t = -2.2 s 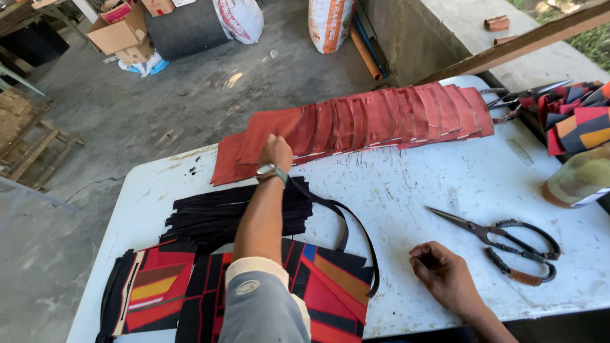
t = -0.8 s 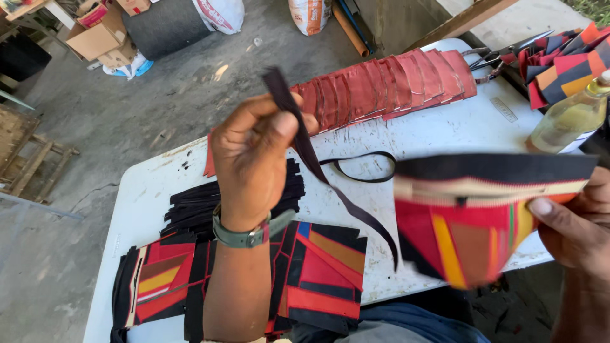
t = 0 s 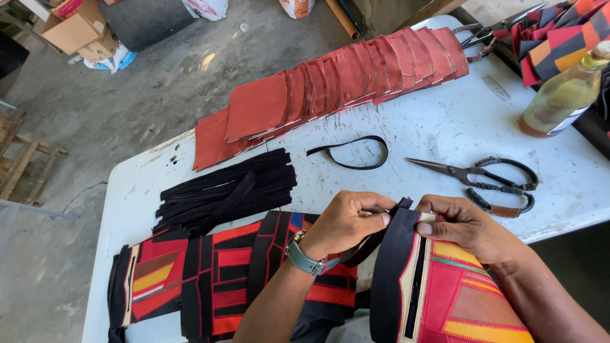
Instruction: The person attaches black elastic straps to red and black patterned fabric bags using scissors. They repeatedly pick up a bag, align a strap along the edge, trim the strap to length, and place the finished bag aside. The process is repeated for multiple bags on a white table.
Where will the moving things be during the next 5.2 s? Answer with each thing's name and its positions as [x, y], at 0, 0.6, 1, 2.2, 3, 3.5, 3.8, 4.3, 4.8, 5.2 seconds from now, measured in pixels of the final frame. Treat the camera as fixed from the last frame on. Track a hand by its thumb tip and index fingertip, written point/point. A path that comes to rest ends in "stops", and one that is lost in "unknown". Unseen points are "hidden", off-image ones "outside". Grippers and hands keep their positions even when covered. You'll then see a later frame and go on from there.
patchwork zippered bag panel with red backing: [448, 286] [447, 286] [421, 263] [444, 294] [446, 290] [452, 288] [440, 284] [478, 282] [456, 276] [418, 273]
black strap: [367, 246] [366, 244] [387, 206] [380, 230] [373, 242] [375, 250] [396, 220] [397, 212] [403, 201] [389, 172]
left hand: [386, 218]/[399, 210] [386, 219]/[399, 215] [396, 205]/[387, 205] [381, 227]/[388, 224] [383, 204]/[395, 222] [388, 227]/[401, 221] [387, 230]/[392, 222] [406, 224]/[403, 217] [384, 199]/[366, 176] [387, 208]/[396, 203]
right hand: [419, 229]/[415, 230] [415, 228]/[410, 230] [403, 224]/[400, 204] [416, 227]/[403, 212] [423, 218]/[411, 206] [426, 219]/[415, 206] [429, 232]/[420, 218] [454, 216]/[417, 203] [441, 210]/[422, 188] [416, 220]/[407, 197]

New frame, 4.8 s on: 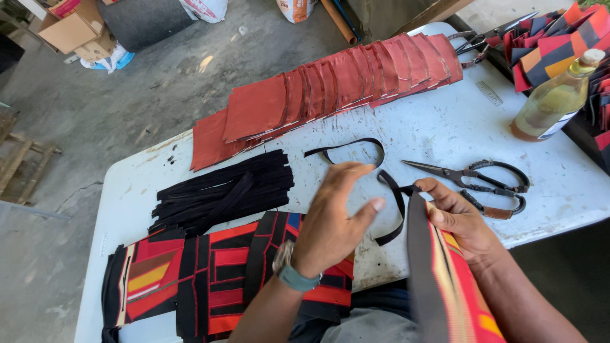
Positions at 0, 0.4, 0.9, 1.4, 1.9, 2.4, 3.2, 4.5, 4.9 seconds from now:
patchwork zippered bag panel with red backing: [450, 276] [412, 273] [413, 276] [411, 274] [422, 253] [428, 277] [434, 281] [413, 274] [414, 266]
black strap: [398, 202] [385, 174] [380, 175] [371, 185] [376, 182] [385, 174] [385, 205] [382, 189] [382, 189]
left hand: [379, 199]/[362, 176] [383, 208]/[392, 203] [378, 211]/[386, 211] [374, 221]/[378, 216] [361, 254]/[363, 256] [387, 215]/[389, 217] [385, 224]/[385, 223] [382, 219]/[372, 222] [382, 224]/[373, 224]
right hand: [436, 211]/[417, 190] [411, 221]/[403, 198] [397, 228]/[390, 205] [397, 225]/[391, 200] [423, 208]/[421, 182] [402, 238]/[391, 219] [426, 227]/[416, 202] [396, 235]/[390, 207] [406, 222]/[402, 195]

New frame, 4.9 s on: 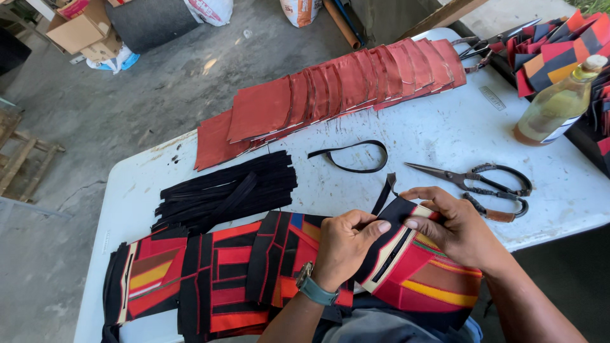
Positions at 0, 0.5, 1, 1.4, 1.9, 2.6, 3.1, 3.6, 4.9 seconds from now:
patchwork zippered bag panel with red backing: [417, 267] [447, 301] [437, 291] [572, 296] [568, 297] [432, 289] [432, 292] [433, 294] [441, 296]
black strap: [386, 191] [387, 197] [390, 183] [410, 180] [403, 182] [382, 207] [389, 217] [392, 217] [397, 221]
left hand: [386, 225]/[377, 225] [360, 253]/[358, 231] [401, 227]/[407, 196] [376, 217]/[374, 211] [444, 247]/[439, 249] [379, 207]/[386, 197] [382, 219]/[389, 215] [382, 223]/[389, 218] [386, 234]/[398, 224]
right hand: [410, 223]/[406, 197] [427, 262]/[408, 234] [420, 237]/[404, 201] [580, 219]/[550, 174] [594, 225]/[556, 179] [424, 225]/[418, 223] [409, 230]/[409, 233] [404, 233]/[404, 234] [422, 221]/[414, 210]

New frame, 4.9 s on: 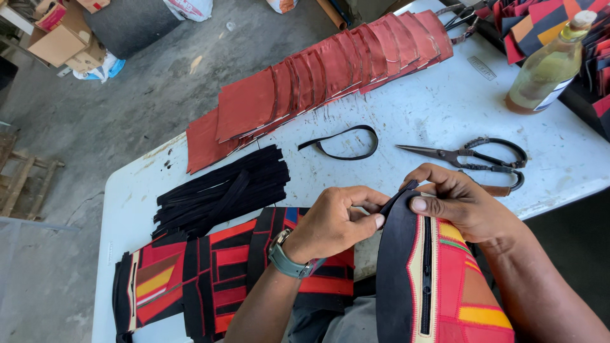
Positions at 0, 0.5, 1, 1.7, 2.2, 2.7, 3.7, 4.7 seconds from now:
patchwork zippered bag panel with red backing: [438, 276] [438, 271] [437, 265] [438, 257] [436, 257] [434, 256] [434, 242] [441, 229]
left hand: [378, 219]/[390, 207] [378, 215]/[390, 205] [378, 223]/[390, 210] [380, 227]/[394, 214] [378, 228]/[392, 216] [378, 230]/[391, 218] [387, 228]/[382, 235] [383, 245]/[383, 246]
right hand: [414, 202]/[406, 192] [416, 197]/[408, 187] [429, 184]/[421, 172] [440, 178]/[434, 165] [447, 176]/[441, 162] [447, 175]/[442, 161] [450, 171]/[446, 158] [466, 161]/[466, 147]

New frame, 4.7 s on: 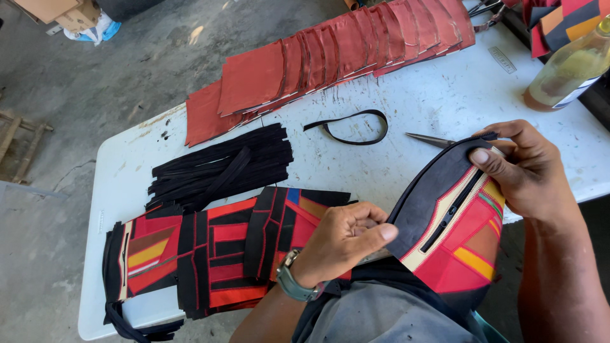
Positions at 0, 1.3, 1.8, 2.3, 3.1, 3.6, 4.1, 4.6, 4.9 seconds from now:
patchwork zippered bag panel with red backing: [448, 221] [444, 215] [442, 211] [440, 218] [423, 245] [418, 227] [408, 234] [408, 222] [415, 218]
black strap: [405, 195] [404, 193] [399, 182] [398, 180] [403, 179] [407, 182] [399, 193] [390, 186] [388, 189]
left hand: [389, 233]/[387, 233] [399, 261]/[390, 215] [377, 226]/[372, 223] [380, 217]/[366, 221] [413, 178]/[409, 174] [414, 183]/[408, 178] [397, 199]/[386, 196] [388, 195]/[377, 193] [377, 213]/[364, 213]
right hand: [479, 154]/[481, 140] [474, 150]/[477, 136] [468, 166]/[478, 150] [450, 174]/[456, 152] [422, 187]/[419, 170] [422, 187]/[423, 185] [405, 201]/[404, 198] [411, 188]/[410, 184] [418, 183]/[419, 179]

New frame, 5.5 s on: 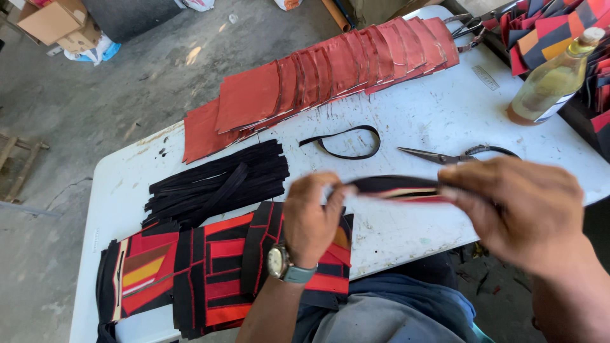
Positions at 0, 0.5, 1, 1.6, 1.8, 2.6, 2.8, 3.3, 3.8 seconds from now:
patchwork zippered bag panel with red backing: [400, 189] [400, 235] [405, 242] stops
black strap: [381, 181] [337, 222] [340, 226] stops
large scissors with wrapped handles: [452, 160] [452, 160] [451, 164] [408, 218] [399, 212] stops
left hand: [348, 192]/[332, 183] [338, 214]/[340, 204] [343, 208]/[342, 203] [339, 197]/[339, 199] [340, 197]/[338, 199] [340, 197]/[341, 196] stops
right hand: [449, 194]/[450, 177] [446, 218]/[440, 204] [486, 195]/[477, 152] [444, 239]/[427, 212] [432, 232]/[414, 207] [422, 229]/[408, 205] [420, 231]/[406, 205] [421, 229]/[404, 202] [426, 227]/[406, 199]

